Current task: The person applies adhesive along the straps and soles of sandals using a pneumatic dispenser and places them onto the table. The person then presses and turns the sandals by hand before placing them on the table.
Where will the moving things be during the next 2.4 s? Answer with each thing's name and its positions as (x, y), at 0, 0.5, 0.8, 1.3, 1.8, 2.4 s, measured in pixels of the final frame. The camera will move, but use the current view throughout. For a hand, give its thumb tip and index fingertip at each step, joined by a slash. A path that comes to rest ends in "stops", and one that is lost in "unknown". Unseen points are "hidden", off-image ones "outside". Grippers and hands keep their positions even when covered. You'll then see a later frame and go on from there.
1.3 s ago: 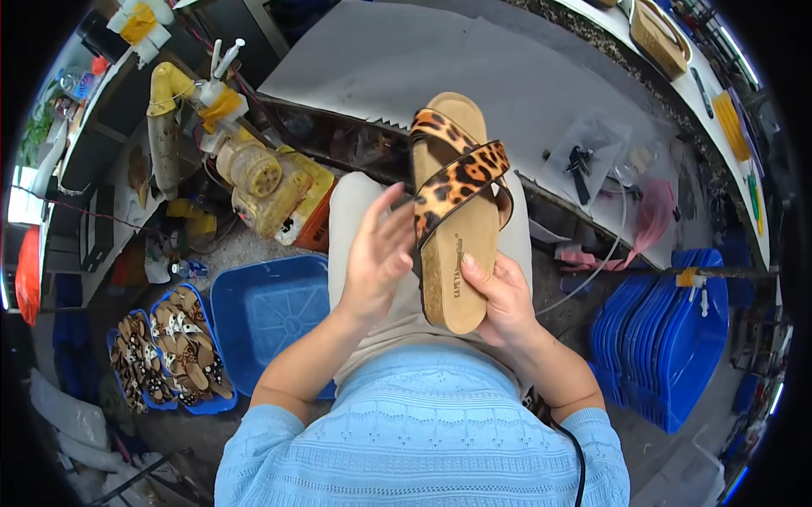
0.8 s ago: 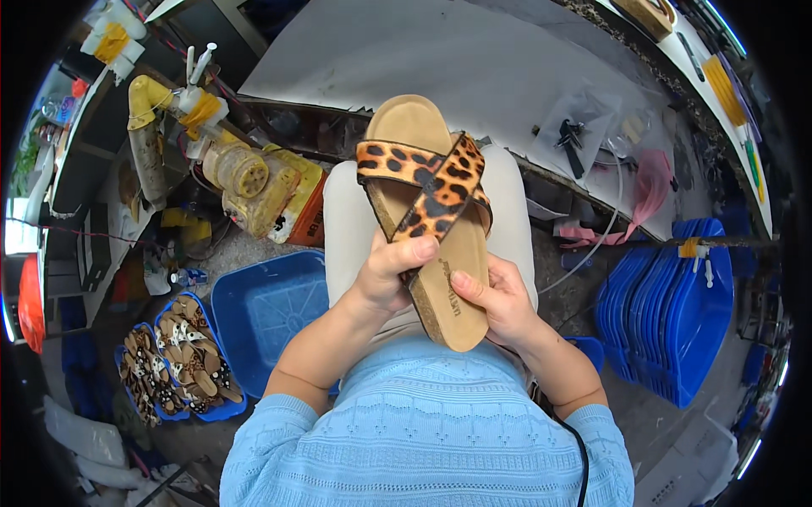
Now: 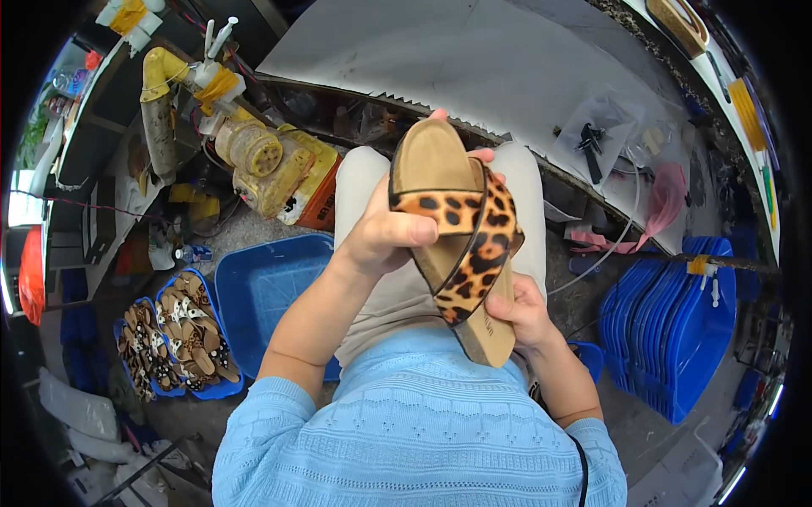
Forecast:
leopard-print cross-strap sandal: (459, 241) (485, 190) (477, 209) (510, 234) (507, 242) (508, 248)
left hand: (433, 223)/(452, 110) (389, 186)/(403, 137) (412, 147)/(432, 110) (472, 216)/(474, 131) (468, 218)/(476, 147) (463, 201)/(470, 166)
right hand: (489, 299)/(462, 282) (509, 258)/(523, 229) (501, 268)/(516, 238) (506, 288)/(492, 268) (510, 293)/(499, 269) (524, 295)/(515, 277)

